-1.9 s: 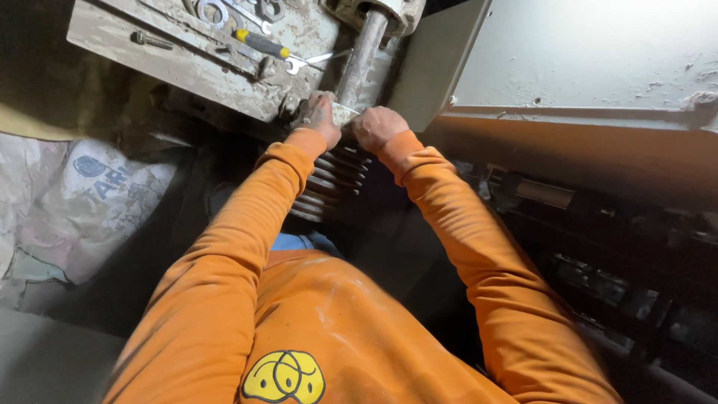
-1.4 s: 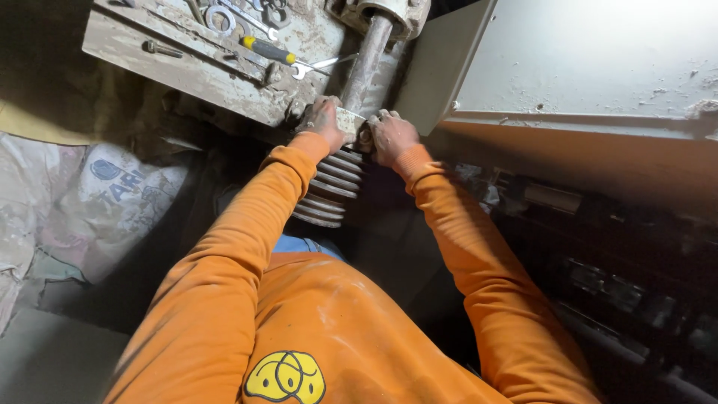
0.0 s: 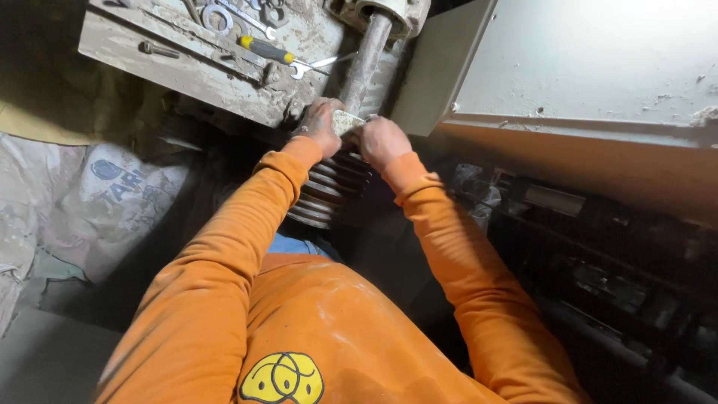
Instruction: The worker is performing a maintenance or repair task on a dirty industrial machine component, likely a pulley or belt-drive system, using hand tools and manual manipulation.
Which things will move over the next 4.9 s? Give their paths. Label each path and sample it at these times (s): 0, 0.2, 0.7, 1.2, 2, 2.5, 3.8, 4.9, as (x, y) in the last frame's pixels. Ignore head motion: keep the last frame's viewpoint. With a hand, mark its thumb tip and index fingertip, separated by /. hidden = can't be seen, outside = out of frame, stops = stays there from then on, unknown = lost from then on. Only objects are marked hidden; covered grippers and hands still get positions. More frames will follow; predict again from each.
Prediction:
left hand: (338, 138)/(340, 109) (339, 133)/(340, 106) (343, 133)/(340, 104) (347, 138)/(337, 103) (347, 124)/(334, 106) (348, 137)/(337, 103) (352, 133)/(338, 93) (347, 130)/(337, 92)
right hand: (355, 137)/(353, 136) (361, 137)/(354, 138) (361, 135)/(363, 139) (385, 103)/(385, 114) (363, 155)/(371, 122) (365, 156)/(374, 124) (368, 143)/(376, 106) (365, 148)/(375, 110)

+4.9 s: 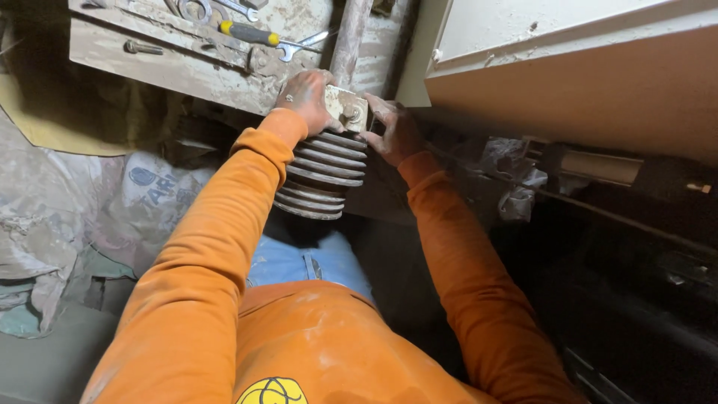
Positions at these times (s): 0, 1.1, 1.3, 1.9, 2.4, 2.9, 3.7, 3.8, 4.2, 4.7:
cream metal bearing cap with bolts: (340, 108) (325, 101) (307, 93) (302, 88) (229, 100) (230, 97) (228, 79) stops
yellow and black screwdriver: (254, 35) (254, 35) (254, 35) (254, 35) (254, 35) (259, 51) (339, 60) (331, 63) (314, 88) (308, 83)
left hand: (339, 120)/(326, 80) (313, 126)/(313, 84) (306, 123)/(296, 71) (307, 115)/(288, 67) (246, 118)/(216, 87) (245, 111)/(210, 75) (238, 98)/(203, 55) (246, 93)/(199, 54) (240, 84)/(211, 63) (232, 80)/(204, 65)
right hand: (358, 139)/(365, 95) (369, 139)/(381, 100) (369, 130)/(372, 102) (356, 116)/(357, 101) (264, 38)/(258, 26) (266, 60)/(262, 44) (339, 85)/(333, 38) (333, 86)/(326, 37) (314, 105)/(306, 64) (305, 104)/(309, 72)

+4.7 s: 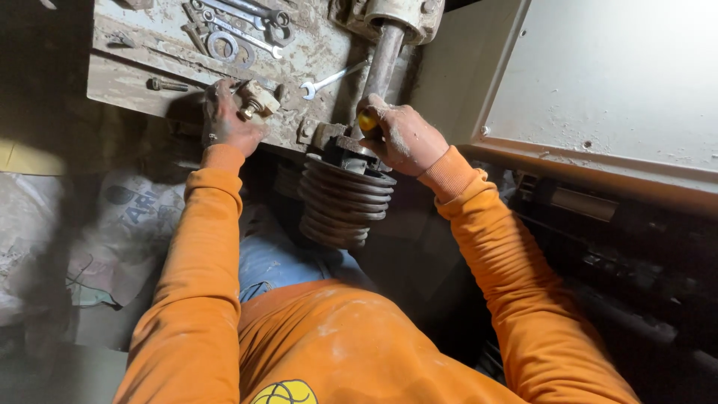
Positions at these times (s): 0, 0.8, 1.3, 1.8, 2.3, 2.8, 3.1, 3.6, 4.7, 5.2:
cream metal bearing cap with bolts: (257, 100) (262, 94) (271, 104) (260, 99) (267, 89) (356, 160) (359, 166) (356, 163) (350, 142) (303, 97)
yellow and black screwdriver: (368, 125) (369, 135) (321, 76) (293, 70) stops
left hand: (262, 100)/(226, 78) (268, 118)/(230, 72) (275, 122)/(238, 77) (261, 120)/(224, 69) (255, 111)/(238, 66) (326, 160)/(346, 129) (333, 168)/(354, 138) (332, 164)/(352, 138) (334, 166)/(334, 122) (320, 120)/(272, 99)
right hand: (361, 142)/(368, 112) (363, 150)/(368, 134) (330, 81)/(325, 80) (333, 106)/(335, 73) (426, 212)/(433, 203) (426, 216)/(436, 203) (412, 184)/(415, 167) (390, 186)/(400, 166) (406, 198)/(415, 183) (385, 212)/(390, 203)

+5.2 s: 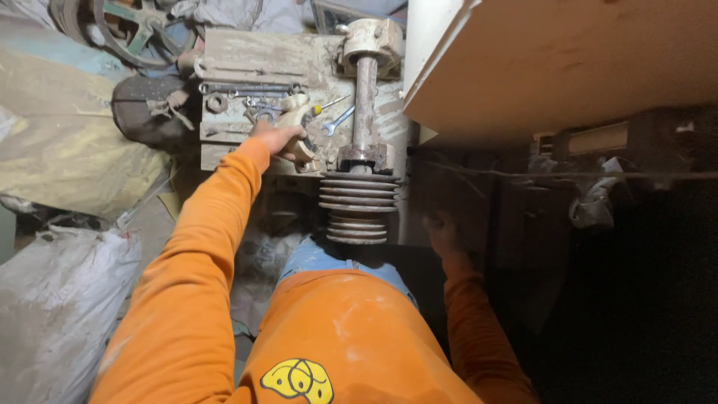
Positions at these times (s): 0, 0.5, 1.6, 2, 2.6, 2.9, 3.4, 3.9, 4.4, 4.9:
cream metal bearing cap with bolts: (294, 126) (283, 115) (353, 162) (369, 158) (359, 157) (365, 162) (366, 165) (361, 167) (367, 172) (361, 165)
left hand: (304, 135)/(280, 135) (300, 132)/(270, 129) (339, 179)/(340, 141) (349, 170)/(355, 140) (343, 171)/(348, 137) (348, 173)/(356, 142) (344, 169)/(353, 147) (315, 178)/(320, 156) (343, 180)/(341, 165) (332, 168)/(338, 157)
right hand: (426, 220)/(433, 213) (401, 195)/(404, 184) (379, 178)/(385, 146) (391, 179)/(395, 150) (377, 178)/(390, 139) (377, 182)/(381, 146) (381, 182)/(383, 153) (385, 184)/(382, 157) (379, 183)/(377, 155) (374, 183)/(373, 149)

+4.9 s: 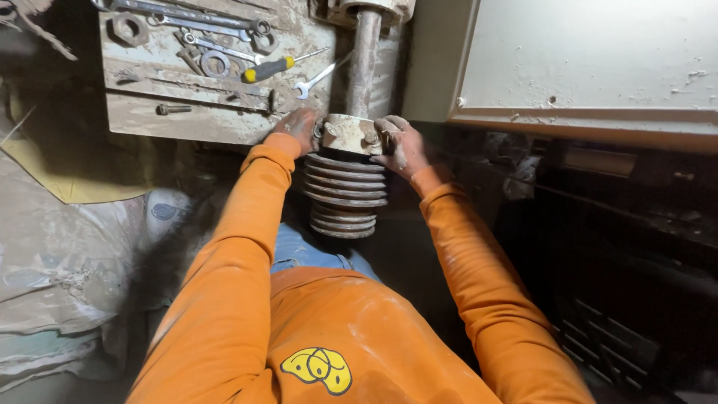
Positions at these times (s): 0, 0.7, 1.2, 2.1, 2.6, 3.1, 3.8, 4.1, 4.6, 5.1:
left hand: (309, 130)/(313, 116) (309, 139)/(313, 115) (324, 152)/(335, 107) (344, 158)/(341, 111) (359, 159)/(349, 115) (346, 138)/(346, 123) (340, 134)/(343, 115) (347, 147)/(351, 117) (361, 148)/(357, 131) (363, 147)/(364, 136)
right hand: (372, 161)/(377, 122) (374, 158)/(375, 122) (375, 157)/(380, 124) (389, 155)/(393, 125) (375, 159)/(380, 121) (371, 142)/(368, 125) (378, 138)/(376, 133) (374, 125)/(376, 123) (371, 161)/(379, 124) (369, 160)/(376, 121)

